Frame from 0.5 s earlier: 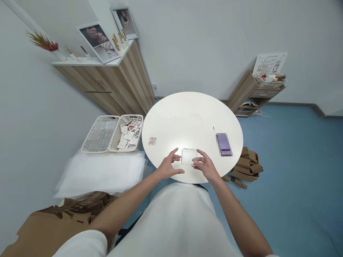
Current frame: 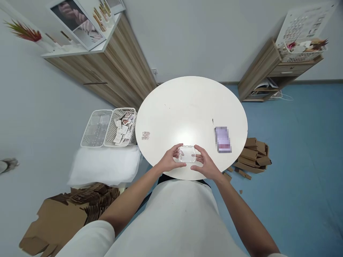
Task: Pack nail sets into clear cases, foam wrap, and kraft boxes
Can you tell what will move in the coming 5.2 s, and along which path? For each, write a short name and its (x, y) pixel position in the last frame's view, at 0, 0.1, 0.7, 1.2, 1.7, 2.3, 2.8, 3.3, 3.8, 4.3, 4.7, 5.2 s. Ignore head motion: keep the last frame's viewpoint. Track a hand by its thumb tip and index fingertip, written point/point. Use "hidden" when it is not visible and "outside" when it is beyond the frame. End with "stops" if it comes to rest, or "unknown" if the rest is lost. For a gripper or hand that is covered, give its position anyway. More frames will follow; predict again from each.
clear hinged plastic case: (187, 153) (188, 154) (190, 155) (188, 153) (188, 150) (185, 151) (186, 152) (187, 149) (187, 145) stops
left hand: (186, 166)/(184, 144) (187, 166)/(186, 144) (188, 166)/(185, 146) (186, 164)/(183, 145) (183, 162)/(183, 153) (182, 163)/(181, 154) (184, 162)/(183, 154) (182, 163)/(179, 154) (184, 160)/(182, 152) (182, 159)/(182, 152) (175, 161)/(175, 154) (143, 143)/(143, 135)
right hand: (192, 168)/(195, 146) (192, 168)/(194, 147) (193, 166)/(196, 148) (191, 160)/(193, 146) (196, 147)/(192, 146) (193, 158)/(194, 151) (188, 165)/(194, 153) (188, 166)/(193, 155) (188, 163)/(191, 153) (187, 164)/(191, 153) (187, 162)/(194, 154) (162, 151)/(166, 143)

